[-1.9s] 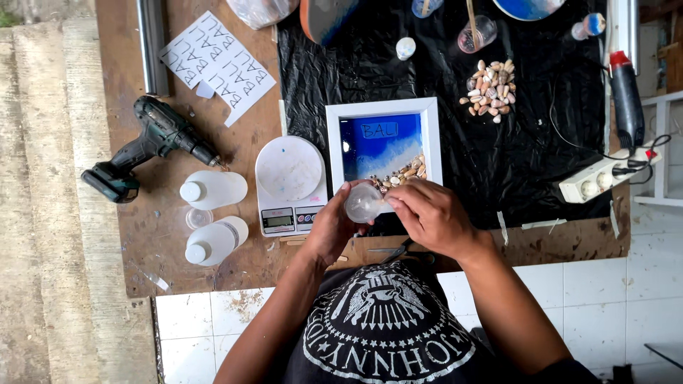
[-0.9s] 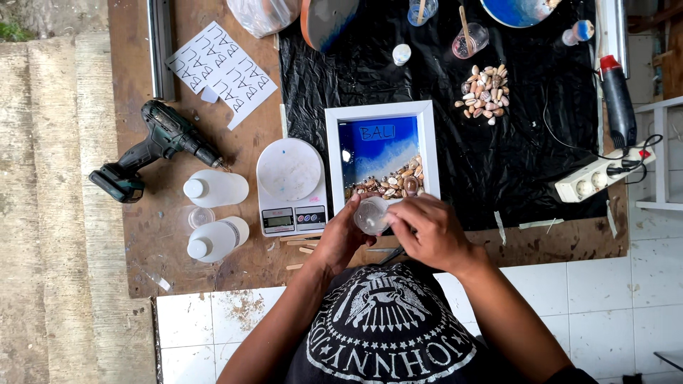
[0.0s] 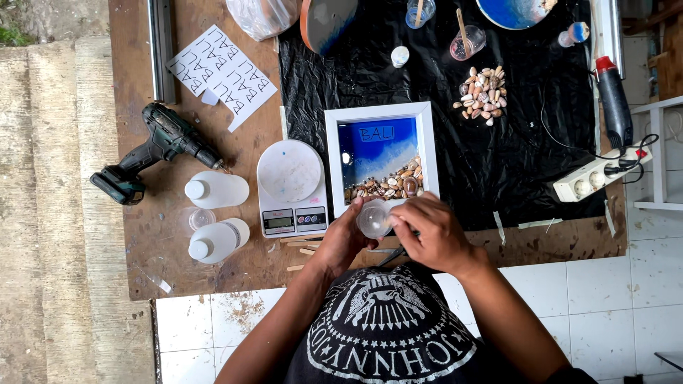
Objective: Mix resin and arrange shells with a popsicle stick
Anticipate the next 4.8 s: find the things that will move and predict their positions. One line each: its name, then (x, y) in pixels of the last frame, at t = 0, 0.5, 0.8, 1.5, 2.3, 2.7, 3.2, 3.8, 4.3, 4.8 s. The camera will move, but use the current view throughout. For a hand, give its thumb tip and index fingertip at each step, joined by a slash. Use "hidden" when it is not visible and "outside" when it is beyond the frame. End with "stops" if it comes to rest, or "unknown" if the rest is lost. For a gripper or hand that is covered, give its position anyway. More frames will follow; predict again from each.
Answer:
small clear plastic mixing cup: (375, 219) (377, 217) (375, 215) (376, 216) (376, 216) (373, 217) (390, 196) (413, 137) (416, 133) (420, 130)
wooden popsicle stirring stick: (385, 223) (390, 223) (393, 211) (380, 211) (405, 201) (401, 199) (415, 179) (445, 127) (448, 121) (451, 119)
left hand: (360, 198)/(381, 198) (362, 198)/(382, 197) (358, 195)/(381, 194) (358, 201)/(379, 195) (361, 204)/(380, 207) (359, 204)/(376, 210) (354, 200)/(362, 209) (294, 194)/(307, 234) (278, 198)/(307, 239) (282, 200)/(320, 220)
right hand: (393, 219)/(386, 218) (397, 218)/(392, 217) (398, 212)/(392, 211) (392, 206)/(380, 204) (395, 198)/(391, 196) (386, 206)/(372, 206) (401, 181)/(389, 189) (432, 125)/(418, 118) (436, 121)/(423, 116) (440, 117)/(426, 113)

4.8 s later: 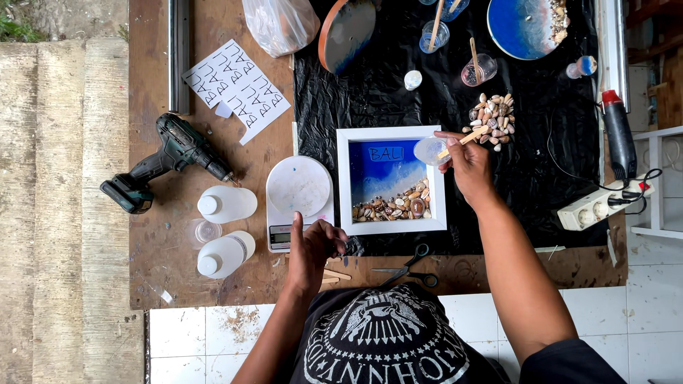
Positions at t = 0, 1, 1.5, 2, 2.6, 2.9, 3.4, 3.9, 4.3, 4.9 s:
small clear plastic mixing cup: (431, 150) (365, 207) (363, 210) (368, 219) (363, 221) (367, 218) (373, 222) (374, 224) stops
wooden popsicle stirring stick: (463, 142) (396, 197) (379, 221) (383, 216) (386, 211) (389, 233) (377, 209) (378, 228) (390, 222) (388, 227)
left hand: (292, 215)/(329, 236) (339, 184)/(379, 190) (339, 189)/(364, 194) (349, 195)/(369, 203) (344, 199)/(372, 204) (345, 198)/(368, 200) (350, 201)/(374, 204) (353, 200)/(377, 203) (354, 204)/(378, 207) (356, 205)/(379, 209)
right hand: (452, 140)/(438, 135) (383, 203)/(375, 176) (387, 218)/(382, 217) (359, 207)/(353, 210) (406, 204)/(398, 207) (401, 237)/(392, 238) (388, 202)/(379, 208) (390, 226)/(380, 227) (400, 223)/(394, 225) (395, 226)/(384, 226)

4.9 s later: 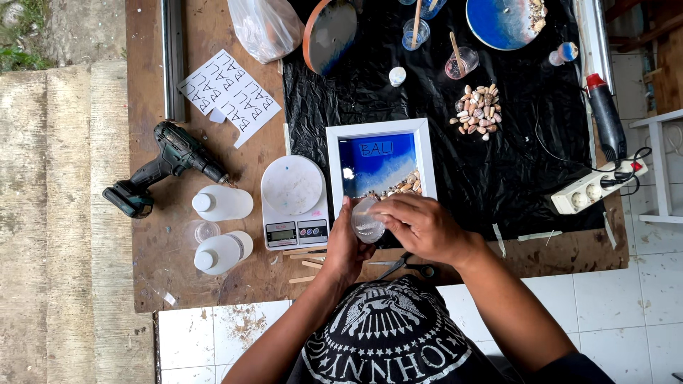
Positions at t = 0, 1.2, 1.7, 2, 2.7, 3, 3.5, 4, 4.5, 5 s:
wooden popsicle stirring stick: (374, 214) (383, 220) (384, 212) (387, 226) (384, 223) (389, 229) (407, 238) (386, 225) (399, 224) (412, 228)
right hand: (380, 213)/(370, 214) (392, 214)/(383, 218) (400, 214)/(389, 215) (400, 221)/(388, 222) (414, 237)/(398, 233) (420, 250)/(403, 244) (442, 258)/(425, 252) (420, 234)/(409, 225) (430, 237)/(423, 225) (443, 239)/(436, 230)

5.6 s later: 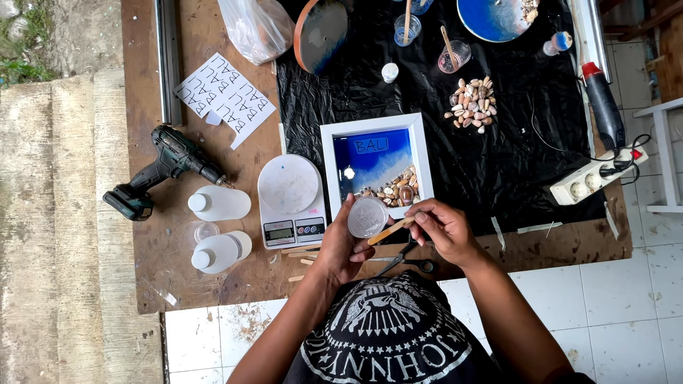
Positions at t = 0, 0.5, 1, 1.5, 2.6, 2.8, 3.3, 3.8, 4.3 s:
wooden popsicle stirring stick: (391, 230) (396, 223) (391, 220) (396, 222) (397, 219) (394, 221) (425, 220) (409, 217) (388, 225)
right hand: (420, 215)/(407, 216) (426, 207)/(414, 208) (424, 217)/(412, 211) (428, 225)/(418, 220) (433, 220)/(418, 221) (427, 219)/(414, 222) (458, 216)/(445, 220) (446, 215)/(433, 213) (421, 223)/(409, 222)

